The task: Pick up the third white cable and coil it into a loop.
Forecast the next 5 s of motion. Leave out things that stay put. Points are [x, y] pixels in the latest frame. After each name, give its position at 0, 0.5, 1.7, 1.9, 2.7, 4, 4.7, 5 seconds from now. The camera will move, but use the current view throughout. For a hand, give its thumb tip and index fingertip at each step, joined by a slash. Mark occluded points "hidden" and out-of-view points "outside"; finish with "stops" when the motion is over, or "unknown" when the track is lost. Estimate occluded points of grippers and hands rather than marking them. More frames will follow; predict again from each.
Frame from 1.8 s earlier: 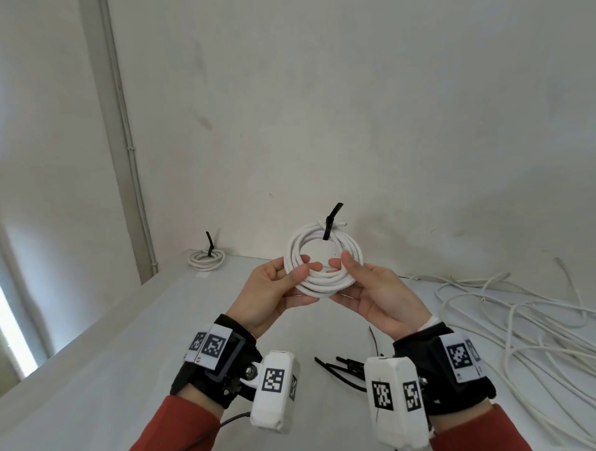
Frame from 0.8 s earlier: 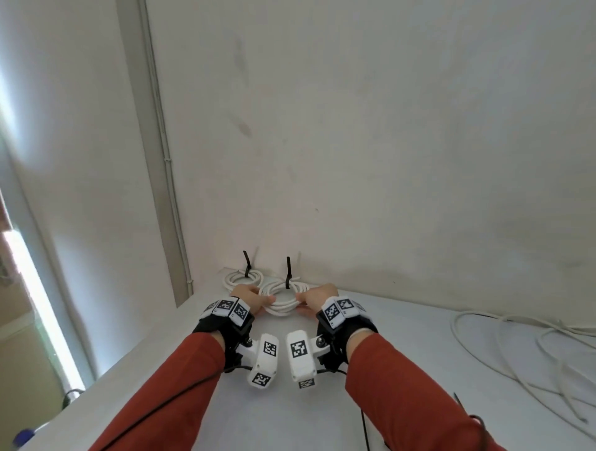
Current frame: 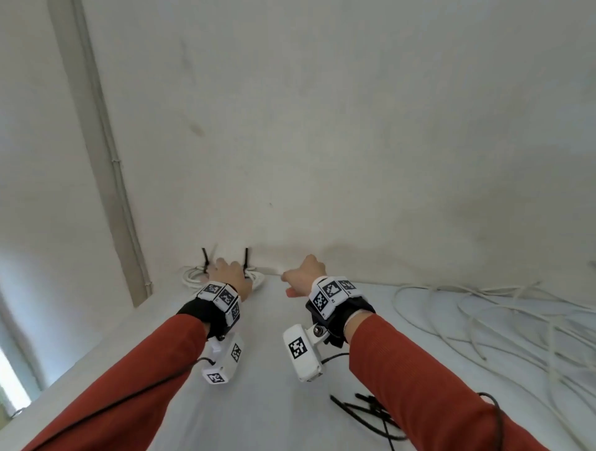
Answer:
white cable coil with black tie: [250, 278] [234, 317] stops
short white cable: hidden hidden outside outside outside [523, 15] [541, 161] [492, 139]
left hand: [249, 278]/[234, 270] [480, 336]/[479, 338] [572, 155]/[573, 174] [538, 129]/[540, 149] [378, 115]/[376, 115] [335, 86]/[340, 91] [378, 225]/[427, 186] [430, 201]/[390, 199]
right hand: [285, 278]/[301, 268] [534, 379]/[545, 366] outside outside unknown

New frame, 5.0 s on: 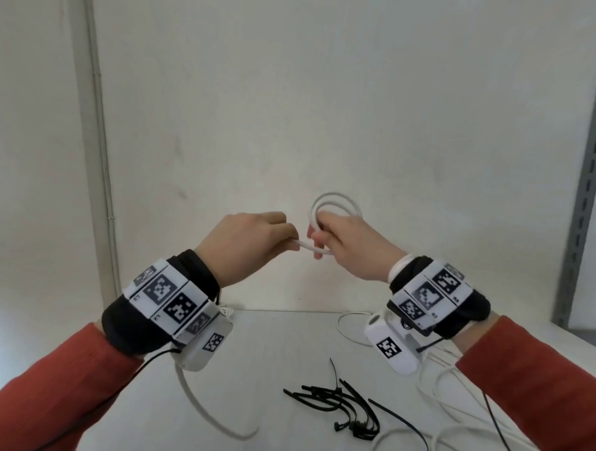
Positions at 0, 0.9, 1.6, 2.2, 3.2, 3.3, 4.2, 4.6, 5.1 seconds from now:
short white cable: [331, 214] [427, 191] [346, 254] [346, 256] [326, 287] [319, 308] [326, 307] [329, 302] [332, 305]
left hand: [300, 238]/[294, 239] [272, 289]/[296, 267] [272, 257]/[283, 256] [301, 255]/[315, 258] [313, 294]/[302, 292] [316, 291]/[305, 289] [300, 288]/[311, 289] [299, 289]/[308, 276] [314, 281]/[323, 250]
right hand: [316, 232]/[316, 243] [476, 172]/[466, 182] [332, 267]/[346, 283] [390, 218]/[370, 263] [315, 275]/[315, 311] [319, 273]/[314, 327] [350, 251]/[342, 280] [355, 253]/[342, 278] [352, 253]/[337, 285]

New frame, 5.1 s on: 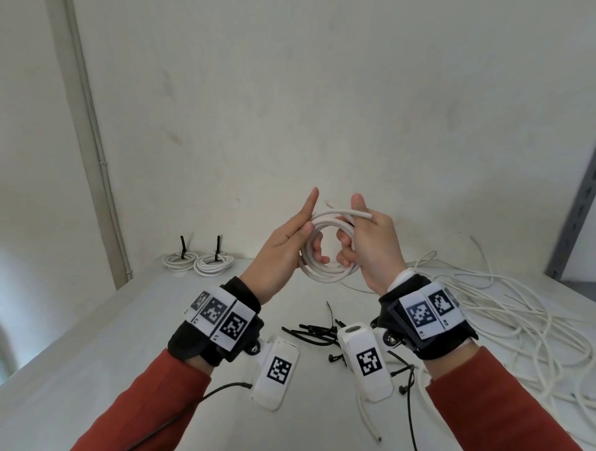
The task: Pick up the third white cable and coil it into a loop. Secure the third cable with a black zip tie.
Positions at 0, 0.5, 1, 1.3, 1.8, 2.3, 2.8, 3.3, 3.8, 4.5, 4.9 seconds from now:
short white cable: [331, 245] [335, 250] [329, 250] [322, 252] [313, 249] [316, 261] [311, 277] [289, 304] [280, 297] [286, 288] [290, 293]
black zip tie: hidden hidden hidden hidden hidden hidden hidden hidden [317, 317] [342, 291] [344, 295]
left hand: [313, 221]/[323, 188] [328, 217]/[331, 180] [317, 219]/[323, 225] [310, 222]/[319, 226] [296, 213]/[290, 225] [310, 234]/[315, 224] [311, 249]/[315, 262] [279, 273]/[286, 290] [262, 266]/[275, 285] [271, 261]/[277, 273] [277, 261]/[282, 276]
right hand: [353, 193]/[337, 226] [346, 204]/[333, 231] [340, 218]/[337, 214] [342, 212]/[342, 224] [320, 232]/[330, 233] [324, 241]/[324, 236] [318, 255]/[319, 246] [326, 325]/[326, 321] [328, 329]/[330, 328] [339, 281]/[341, 289] [341, 271]/[341, 281]

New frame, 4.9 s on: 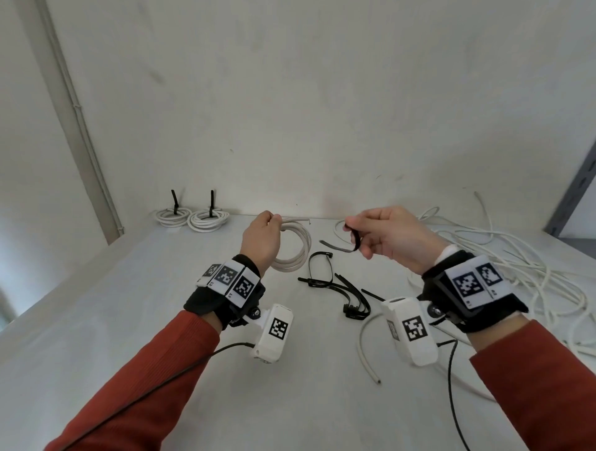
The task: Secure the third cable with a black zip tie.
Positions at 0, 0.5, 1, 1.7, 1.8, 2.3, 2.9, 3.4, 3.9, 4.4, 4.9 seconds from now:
short white cable: [291, 245] [315, 241] [326, 251] [329, 218] [326, 214] [323, 201] [329, 213] [321, 213] [316, 217] [309, 206] [294, 191]
black zip tie: [348, 246] [310, 199] [325, 209] [332, 185] [325, 188] [319, 180] [320, 182] [313, 186] [308, 185] [304, 180] [302, 174]
left hand: [276, 213]/[281, 229] [300, 202]/[303, 223] [316, 213]/[322, 235] [328, 205]/[314, 223] [326, 202]/[318, 222] [317, 191]/[319, 213] [320, 199]/[331, 220] [315, 193]/[322, 221] [311, 195]/[326, 209] [307, 189]/[305, 204] [305, 193]/[290, 204]
right hand: [346, 222]/[345, 232] [321, 229]/[323, 225] [329, 212]/[330, 214] [329, 191]/[333, 187] [327, 196]/[328, 189] [331, 197]/[323, 187] [328, 192]/[323, 182] [327, 196]/[315, 175] [314, 199]/[336, 164] [326, 196]/[336, 176] [306, 193]/[308, 213]

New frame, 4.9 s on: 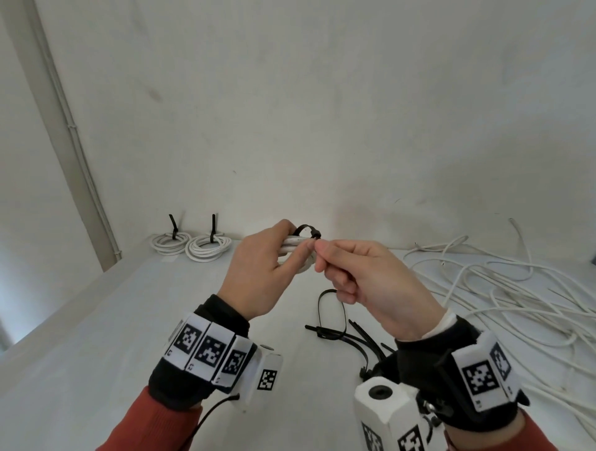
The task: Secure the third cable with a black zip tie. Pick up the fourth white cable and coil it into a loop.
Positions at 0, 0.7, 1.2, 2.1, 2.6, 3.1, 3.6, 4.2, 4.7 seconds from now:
short white cable: [297, 252] [285, 261] [277, 273] [249, 249] [259, 251] [256, 264] stops
black zip tie: [308, 230] [285, 247] [264, 224] [257, 225] [262, 228] [272, 245] [272, 245] [272, 245] hidden
long white cable: hidden hidden hidden hidden hidden [495, 305] [507, 333] [530, 171] [487, 51]
left hand: [313, 240]/[295, 250] [280, 237]/[275, 254] [274, 235]/[277, 255] [234, 257]/[238, 252] [262, 245]/[268, 245] [436, 317]/[439, 320] [508, 353]/[487, 357] [491, 166]/[493, 186] [405, 7]/[421, 30]
right hand: [315, 241]/[316, 269] [282, 265]/[282, 296] [286, 273]/[295, 252] [263, 249]/[266, 251] [298, 250]/[305, 239] [497, 347]/[509, 350] [527, 332]/[530, 339] [582, 200]/[582, 218] [537, 226]/[528, 249]

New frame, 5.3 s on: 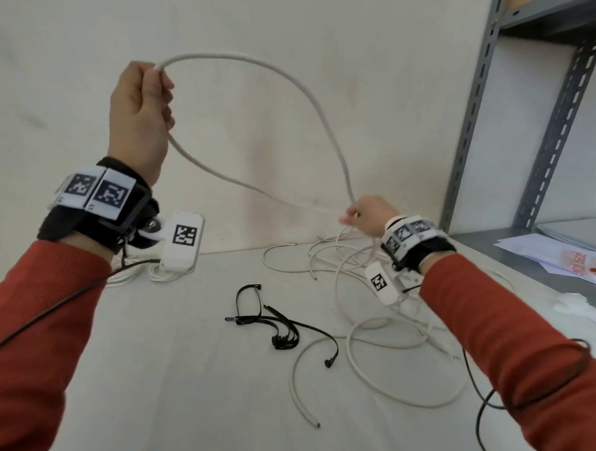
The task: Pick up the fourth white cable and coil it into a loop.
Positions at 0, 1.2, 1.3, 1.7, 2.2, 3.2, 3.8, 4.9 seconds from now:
long white cable: [265, 67] [225, 143] [247, 115] [307, 127] [329, 212] [328, 125] [237, 156] [189, 284]
left hand: [154, 72]/[171, 87] [144, 160]/[150, 159] [154, 160]/[160, 161] [189, 180]/[199, 189] [244, 210]/[251, 225] [281, 86]/[286, 109] [121, 116]/[135, 131] [143, 308]/[96, 237]
right hand: [339, 215]/[348, 218] [396, 245]/[396, 259] [402, 221]/[400, 236] [422, 187]/[413, 187] [386, 158]/[372, 166] [365, 253]/[364, 241] [364, 203]/[359, 196] [255, 262]/[185, 243]

